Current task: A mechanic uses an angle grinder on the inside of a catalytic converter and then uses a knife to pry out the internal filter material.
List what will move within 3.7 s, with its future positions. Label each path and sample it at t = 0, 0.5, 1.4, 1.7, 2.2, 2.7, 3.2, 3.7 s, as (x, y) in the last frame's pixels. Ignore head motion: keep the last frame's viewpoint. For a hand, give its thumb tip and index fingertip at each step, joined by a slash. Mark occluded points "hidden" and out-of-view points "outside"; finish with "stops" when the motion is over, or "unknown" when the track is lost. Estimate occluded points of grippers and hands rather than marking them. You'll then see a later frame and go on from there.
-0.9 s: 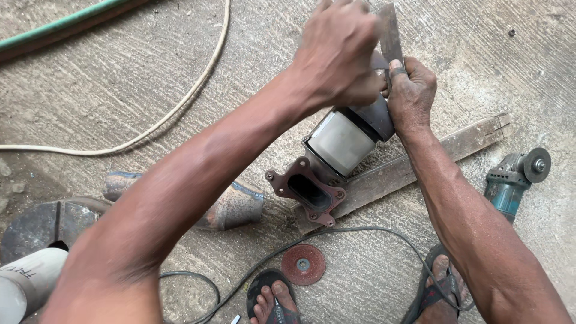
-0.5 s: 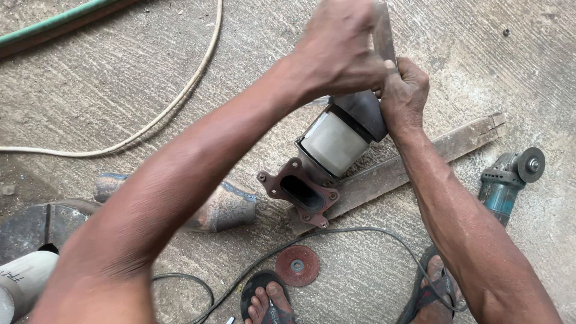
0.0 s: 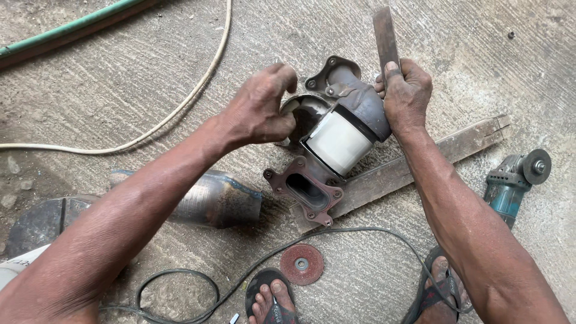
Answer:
flat metal knife blade: (387, 43) (387, 44) (389, 45) (394, 55) (380, 176) (364, 191) (358, 186) (358, 193)
curved metal shell piece with white lining: (303, 115) (295, 116) (265, 88) stops
left hand: (294, 103)/(287, 103) (277, 96)/(277, 95) (232, 53)/(235, 44) (285, 138)/(260, 105) (302, 191)/(279, 175) (300, 188)/(279, 172) (310, 188)/(284, 174) (311, 189)/(284, 179)
right hand: (392, 63)/(382, 78) (392, 63)/(383, 77) (394, 64)/(384, 78) (401, 67)/(390, 82) (400, 195)/(394, 177) (386, 207)/(377, 191) (374, 203)/(367, 183) (369, 206)/(363, 193)

